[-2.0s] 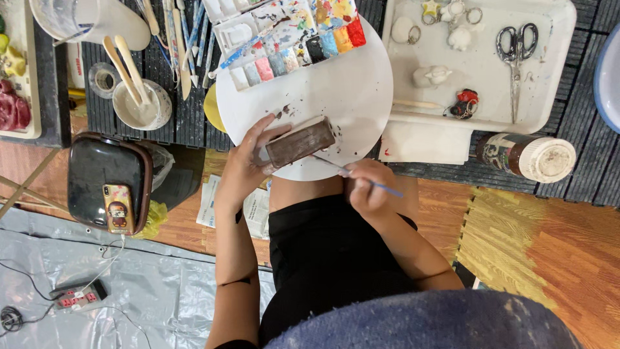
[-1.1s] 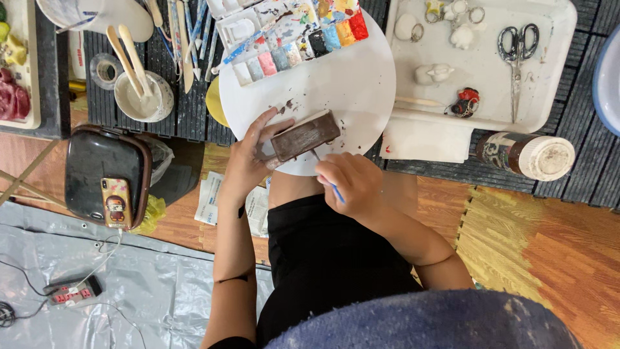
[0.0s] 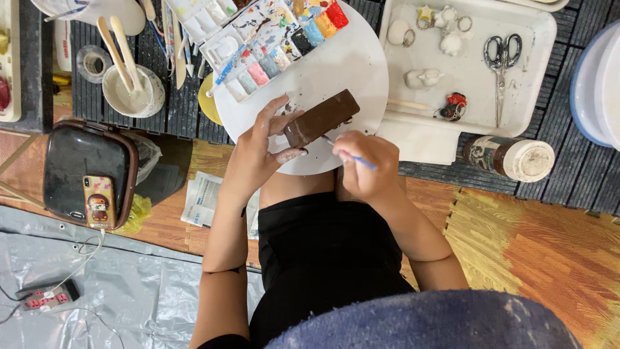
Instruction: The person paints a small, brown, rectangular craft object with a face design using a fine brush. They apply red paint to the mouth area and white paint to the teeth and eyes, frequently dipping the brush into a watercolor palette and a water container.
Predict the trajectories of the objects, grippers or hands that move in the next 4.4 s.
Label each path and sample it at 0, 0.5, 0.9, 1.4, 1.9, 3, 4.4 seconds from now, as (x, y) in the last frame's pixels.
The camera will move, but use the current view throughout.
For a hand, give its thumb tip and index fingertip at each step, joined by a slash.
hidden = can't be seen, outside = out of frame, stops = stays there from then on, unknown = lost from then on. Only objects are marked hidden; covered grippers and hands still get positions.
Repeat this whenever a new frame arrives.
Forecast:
brown rectangular monster figure: (322, 118) (321, 113) (318, 111) (292, 104) (304, 137) (294, 141) (301, 173)
fine blue-handled paintbrush: (349, 152) (345, 133) (378, 137) (414, 131) (403, 124) (357, 146) (375, 32)
left hand: (308, 156)/(283, 99) (320, 155)/(285, 91) (315, 151)/(278, 90) (289, 139)/(257, 80) (287, 144)/(287, 104) (299, 129)/(292, 99) (283, 106)/(281, 57)
right hand: (345, 144)/(341, 148) (339, 130)/(340, 131) (384, 134)/(372, 134) (447, 133)/(430, 133) (433, 121)/(418, 122) (386, 143)/(376, 144) (368, 37)/(368, 33)

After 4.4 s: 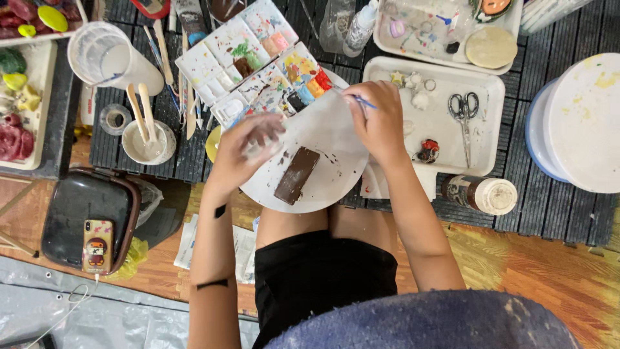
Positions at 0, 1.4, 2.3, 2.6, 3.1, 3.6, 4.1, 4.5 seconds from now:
brown rectangular monster figure: (296, 175) (296, 175) (296, 175) (296, 175) (296, 175) (296, 175) (296, 175) (271, 182)
fine blue-handled paintbrush: (353, 96) (290, 64) (283, 63) (293, 70) (304, 75) (333, 88) (354, 87) (388, 113)
small clear spray bottle: (360, 29) (349, 91) (347, 80) (396, 16) (371, 39) (349, 52) stops
left hand: (283, 149)/(282, 113) (284, 67)/(281, 56) (279, 67)/(274, 56) (290, 76)/(285, 65) (306, 84)/(301, 76) (330, 106)/(329, 90) (257, 186)/(260, 169) (265, 199)/(272, 160)
right hand: (348, 100)/(348, 96) (355, 106)/(336, 70) (351, 99)/(340, 55) (383, 16)/outside (351, 41)/(391, 1) (334, 84)/(334, 81) (355, 84)/(353, 85) (401, 118)/(395, 113)

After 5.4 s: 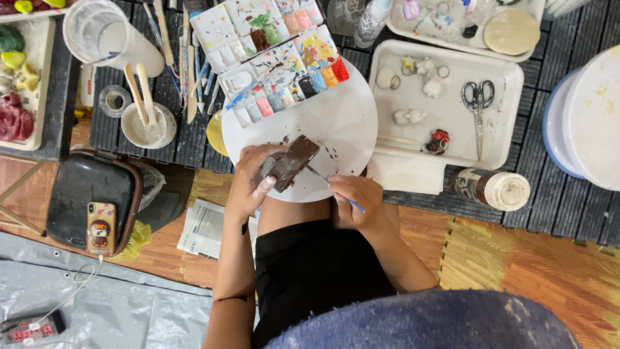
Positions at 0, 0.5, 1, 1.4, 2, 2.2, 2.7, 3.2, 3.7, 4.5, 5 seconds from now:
brown rectangular monster figure: (293, 163) (302, 159) (306, 161) (301, 163) (290, 166) (288, 167) (292, 167) (294, 165) (291, 167) (292, 162) (299, 164)
fine blue-handled paintbrush: (336, 189) (341, 183) (332, 193) (330, 200) (340, 195) (326, 205) (348, 167) (319, 197) (368, 184) (356, 193) (352, 194)
white folding paint palette: (268, 53) (268, 53) (268, 53) (268, 53) (268, 53) (268, 53) (268, 53) (268, 53) (268, 53) (268, 53) (233, 90)
left hand: (276, 179)/(283, 149) (269, 165)/(280, 145) (271, 168)/(284, 148) (278, 173)/(286, 149) (283, 181)/(290, 156) (285, 183)/(291, 159) (291, 185)/(293, 158) (292, 185)/(295, 159) (289, 184)/(294, 159) (282, 171)/(293, 156) (282, 151)/(300, 155)
right hand: (335, 187)/(334, 185) (342, 179)/(336, 178) (330, 192)/(329, 187) (324, 200)/(327, 195) (337, 194)/(335, 190) (328, 209)/(325, 201) (345, 163)/(341, 165) (311, 185)/(314, 180) (373, 180)/(367, 177) (359, 189)/(356, 189) (350, 190)/(346, 189)

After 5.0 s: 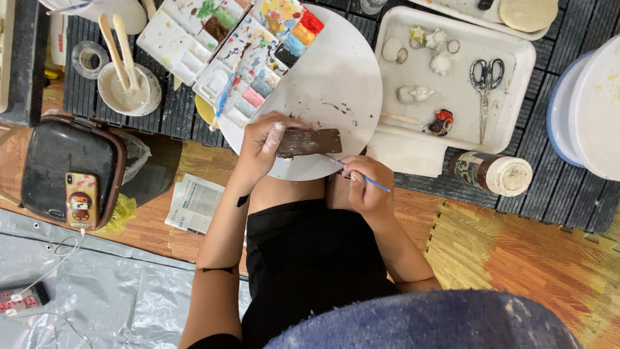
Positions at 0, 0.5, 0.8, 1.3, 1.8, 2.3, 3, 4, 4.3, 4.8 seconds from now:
brown rectangular monster figure: (309, 142) (326, 133) (329, 130) (328, 129) (329, 127) (330, 130) (324, 124) (330, 107) (329, 105) (322, 111)
fine blue-handled paintbrush: (356, 173) (364, 159) (372, 170) (373, 154) (363, 158) (367, 159) (432, 158) (369, 153) (372, 143) (358, 140)
white folding paint palette: (231, 48) (218, 66) (213, 74) (213, 74) (213, 74) (213, 74) (213, 74) (214, 92) (215, 91) (221, 65)
left hand: (283, 123)/(303, 127) (303, 107)/(319, 119) (301, 108)/(322, 114) (306, 127)/(319, 112) (307, 127)/(321, 110) (310, 130)/(322, 112) (305, 135)/(296, 115) (308, 116)/(302, 97) (303, 111)/(302, 93) (297, 102)/(298, 87)
right hand: (355, 168)/(350, 167) (362, 157)/(355, 152) (374, 165)/(369, 163) (374, 148)/(366, 147) (362, 151)/(359, 150) (363, 153)/(360, 151) (468, 164)/(450, 160) (373, 151)/(369, 147) (374, 138)/(370, 137) (355, 137)/(354, 133)

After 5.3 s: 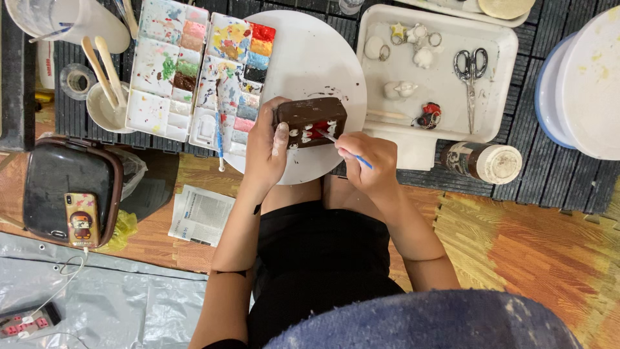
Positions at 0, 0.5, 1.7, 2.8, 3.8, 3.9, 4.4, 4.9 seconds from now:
brown rectangular monster figure: (310, 122) (309, 123) (308, 127) (299, 127) (295, 134) (293, 135) (287, 149) (288, 147)
fine blue-handled paintbrush: (345, 148) (353, 150) (347, 167) (373, 162) (373, 123) (387, 125) (360, 122) (375, 121)
white folding paint palette: (200, 78) (200, 78) (200, 78) (200, 78) (198, 83) (201, 69) (235, 44) (265, 34)
left hand: (282, 121)/(287, 102) (281, 116)/(286, 102) (279, 113)/(284, 104) (287, 131)/(273, 120) (264, 102)/(283, 98) (261, 100)/(282, 99) (258, 110)/(287, 117) (257, 124)/(275, 115)
right hand: (346, 142)/(341, 143) (351, 144)/(350, 144) (346, 159)/(343, 160) (382, 165)/(381, 156) (394, 143)/(382, 132) (407, 147)/(396, 136) (384, 137)/(373, 134) (393, 136)/(385, 128)

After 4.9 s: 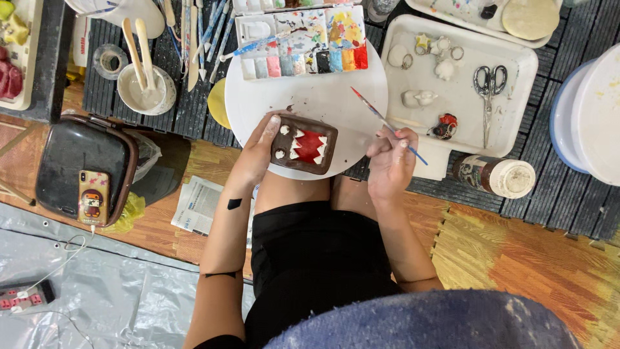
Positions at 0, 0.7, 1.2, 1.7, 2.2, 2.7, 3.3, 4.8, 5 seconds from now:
brown rectangular monster figure: (303, 144) (307, 147) (302, 146) (312, 153) (311, 155) (313, 155) (321, 157) (328, 154) (321, 152)
fine blue-handled paintbrush: (389, 126) (378, 126) (382, 131) (415, 151) (367, 178) (369, 179) (374, 196) (363, 176) (406, 182)
left hand: (276, 119)/(293, 113) (313, 117)/(305, 109) (312, 190)/(272, 120) (305, 185)/(288, 139) (297, 185)/(293, 145) (295, 183)/(299, 150) (297, 184)/(321, 171) (304, 183)/(327, 166) (301, 178)/(317, 166)
right hand: (406, 141)/(399, 134) (392, 144)/(384, 135) (400, 148)/(388, 139) (455, 153)/(421, 155) (376, 179)/(365, 174) (374, 175)/(365, 174) (371, 196)/(369, 187) (361, 170)/(355, 173) (424, 178)/(408, 174)

